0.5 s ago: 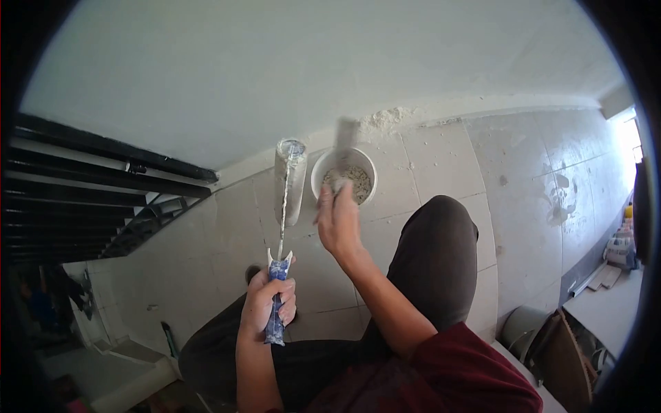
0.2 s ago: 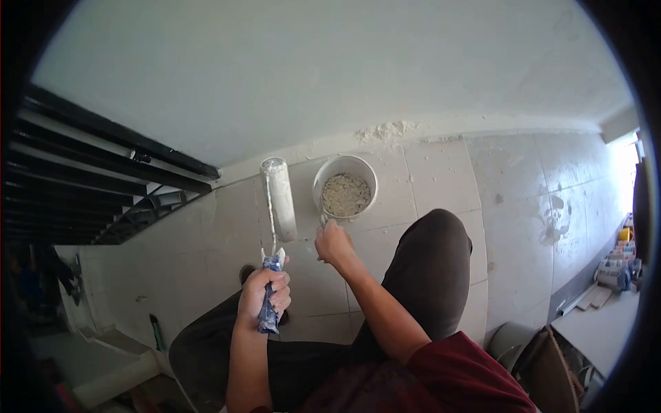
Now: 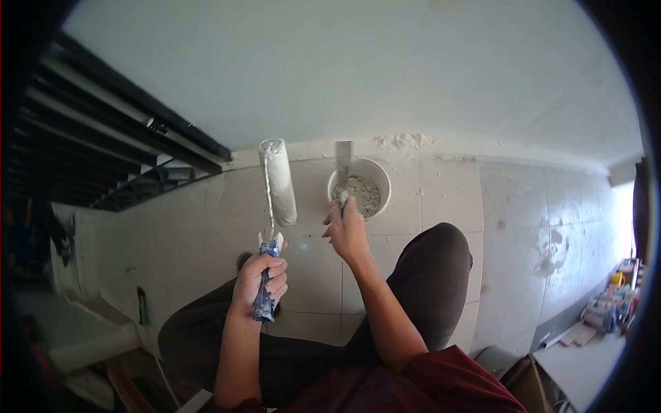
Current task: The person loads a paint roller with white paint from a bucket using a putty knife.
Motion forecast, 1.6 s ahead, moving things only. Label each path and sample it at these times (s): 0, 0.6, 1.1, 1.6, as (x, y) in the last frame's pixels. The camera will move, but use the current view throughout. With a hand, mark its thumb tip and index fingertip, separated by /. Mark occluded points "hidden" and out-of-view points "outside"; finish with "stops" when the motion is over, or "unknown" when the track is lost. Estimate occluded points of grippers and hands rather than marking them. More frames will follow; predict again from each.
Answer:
paint roller with blue handle: (275, 214) (280, 248) (272, 262) (260, 233)
metal putty knife: (343, 181) (329, 177) (301, 180) (302, 243)
left hand: (275, 258)/(286, 245) (283, 269)/(289, 271) (265, 263)/(263, 269) (238, 238)/(231, 225)
right hand: (333, 204)/(336, 208) (314, 197)/(315, 206) (316, 185)/(329, 179) (319, 241)/(321, 237)

